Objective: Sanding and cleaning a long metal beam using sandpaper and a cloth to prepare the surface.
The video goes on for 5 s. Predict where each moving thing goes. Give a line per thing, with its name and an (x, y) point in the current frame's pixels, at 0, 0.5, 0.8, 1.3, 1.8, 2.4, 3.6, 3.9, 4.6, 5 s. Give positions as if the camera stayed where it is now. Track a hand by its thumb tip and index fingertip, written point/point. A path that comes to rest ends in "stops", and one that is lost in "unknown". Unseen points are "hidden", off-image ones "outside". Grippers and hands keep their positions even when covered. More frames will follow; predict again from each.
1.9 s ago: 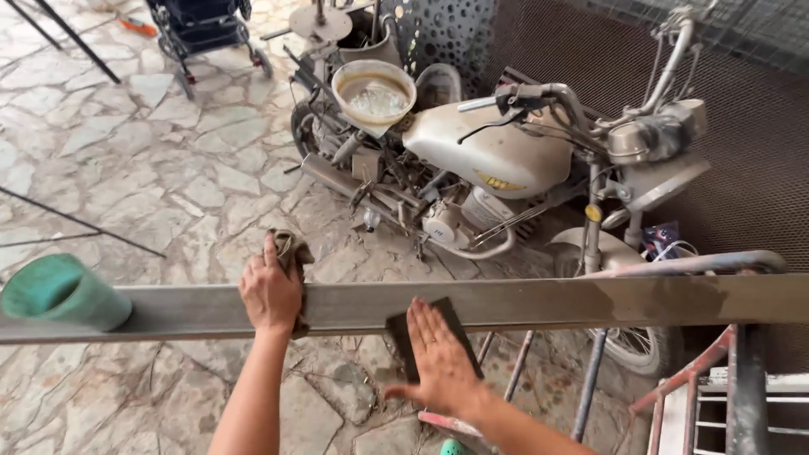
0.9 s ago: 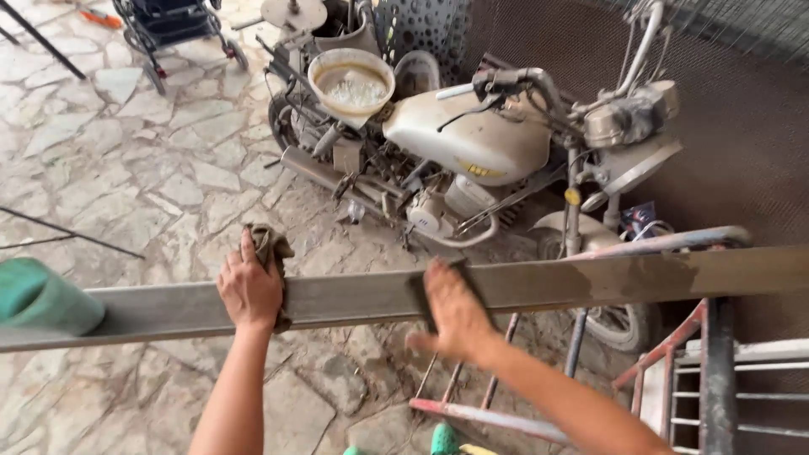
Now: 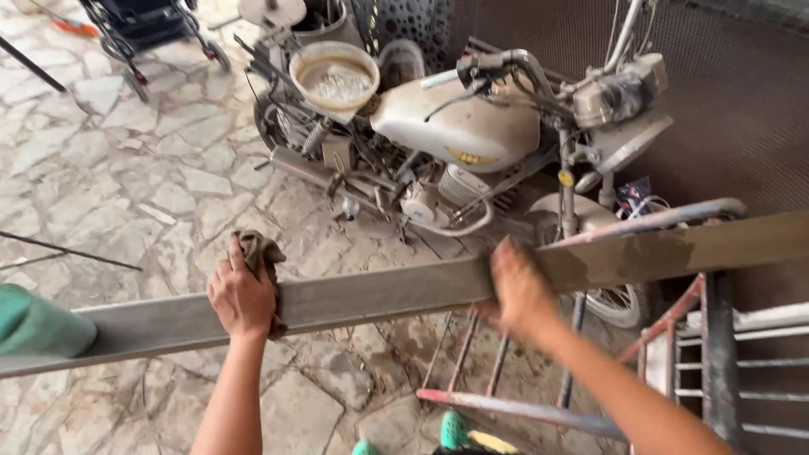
dark sandpaper sheet: (516, 278) (456, 308) (456, 282) (422, 309) (507, 296) (408, 304) (393, 299) (461, 279) (533, 276) (522, 268)
olive-brown cloth: (259, 268) (263, 271) (260, 269) (262, 270) (263, 275) (260, 270) (256, 268) (264, 274) (269, 285) (270, 284)
left hand: (262, 263)/(232, 241) (260, 263)/(232, 242) (261, 262)/(233, 243) (262, 263)/(234, 246) (260, 264)/(232, 244) (258, 264)/(229, 242) (258, 263)/(230, 244) (263, 266)/(235, 243) (263, 262)/(253, 240) (266, 265)/(254, 240)
right hand: (470, 326)/(494, 258) (427, 350)/(447, 275) (402, 325)/(437, 260) (381, 344)/(412, 274) (441, 318)/(486, 260) (367, 344)/(406, 267) (353, 329)/(394, 260) (412, 299)/(453, 251) (463, 293)/(514, 246) (447, 273)/(509, 235)

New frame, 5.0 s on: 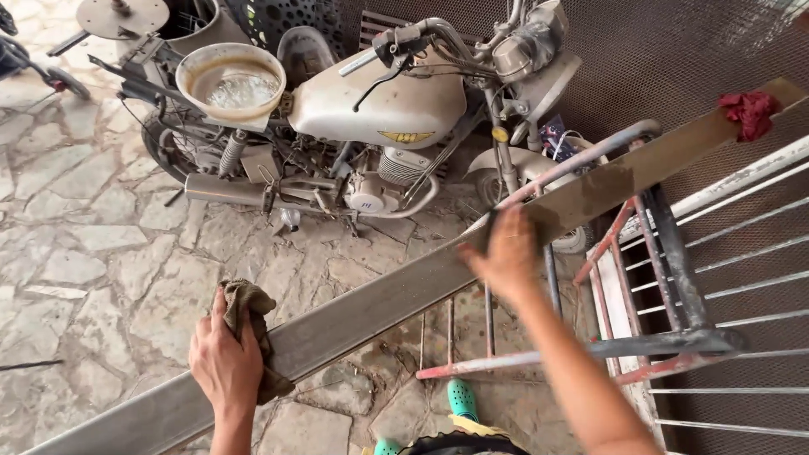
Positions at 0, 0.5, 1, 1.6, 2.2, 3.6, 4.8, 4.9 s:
dark sandpaper sheet: (513, 235) (462, 271) (446, 270) (330, 364) (521, 245) (377, 322) (420, 326) (509, 268)
left hand: (243, 314)/(218, 291) (243, 319)/(213, 292) (243, 321)/(210, 294) (242, 322)/(207, 294) (241, 322)/(208, 292) (244, 324)/(214, 290) (240, 325)/(210, 298) (238, 331)/(208, 298)
right hand: (442, 261)/(489, 206) (426, 302)/(443, 249) (417, 298)/(438, 236) (320, 408)/(315, 332) (463, 259)/(505, 225) (364, 374)/(380, 279) (397, 340)/(425, 272) (456, 306)/(498, 247)

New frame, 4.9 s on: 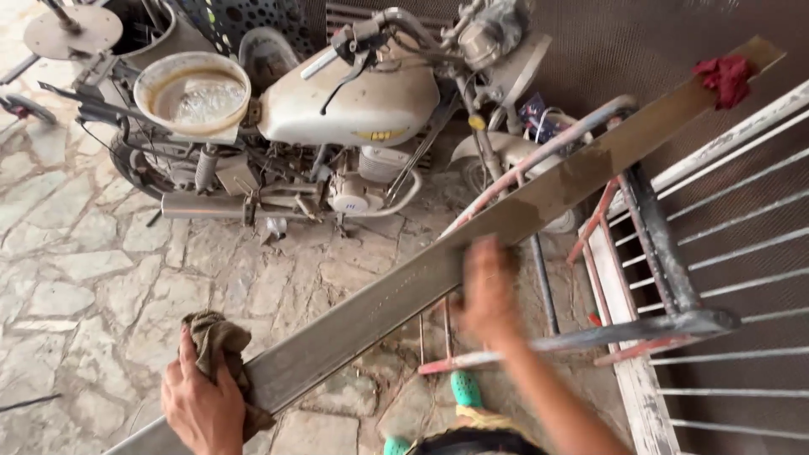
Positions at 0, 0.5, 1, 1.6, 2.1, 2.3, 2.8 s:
dark sandpaper sheet: (488, 270) (441, 319) (508, 264) (433, 300) (492, 226) (434, 287) (456, 305)
left hand: (218, 360)/(182, 330) (219, 362)/(184, 331) (215, 358)/(182, 335) (213, 356)/(176, 338) (207, 357)/(173, 342) (205, 354)/(175, 338) (203, 358)/(171, 345)
right hand: (437, 315)/(476, 248) (408, 364)/(435, 284) (452, 309)/(484, 245) (407, 353)/(425, 260) (471, 262)/(465, 219) (432, 342)/(421, 265) (438, 355)/(438, 263)

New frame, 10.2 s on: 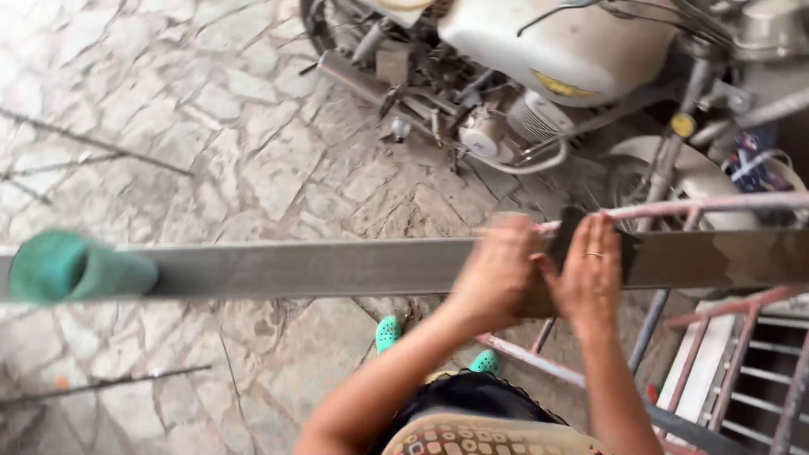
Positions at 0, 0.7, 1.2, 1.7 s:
dark sandpaper sheet: (589, 253) (442, 276) (487, 287) (552, 263)
olive-brown cloth: (526, 281) (318, 276) (309, 282) (309, 273)
left hand: (505, 309)/(525, 240) (336, 321)/(298, 232) (311, 319)/(290, 233) (283, 260)/(293, 236)
right hand: (531, 261)/(590, 217) (403, 320)/(414, 257) (434, 341)/(474, 257) (513, 291)/(535, 236)

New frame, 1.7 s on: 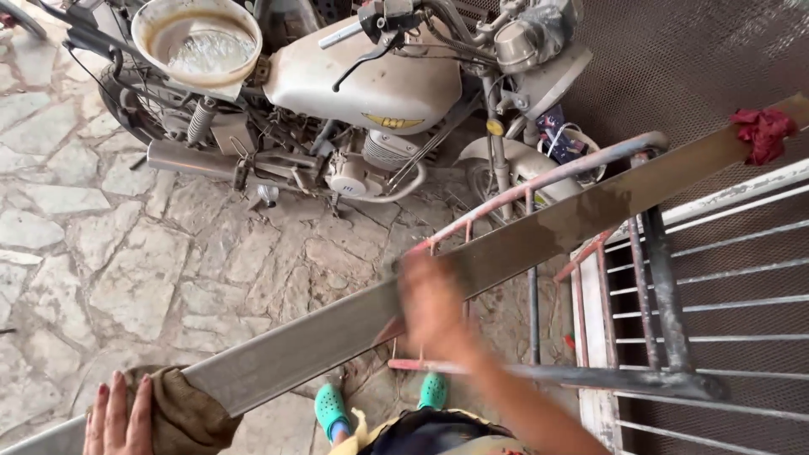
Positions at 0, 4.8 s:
dark sandpaper sheet: (427, 288) (483, 266)
right hand: (404, 328)/(405, 270) (418, 297)/(470, 233)

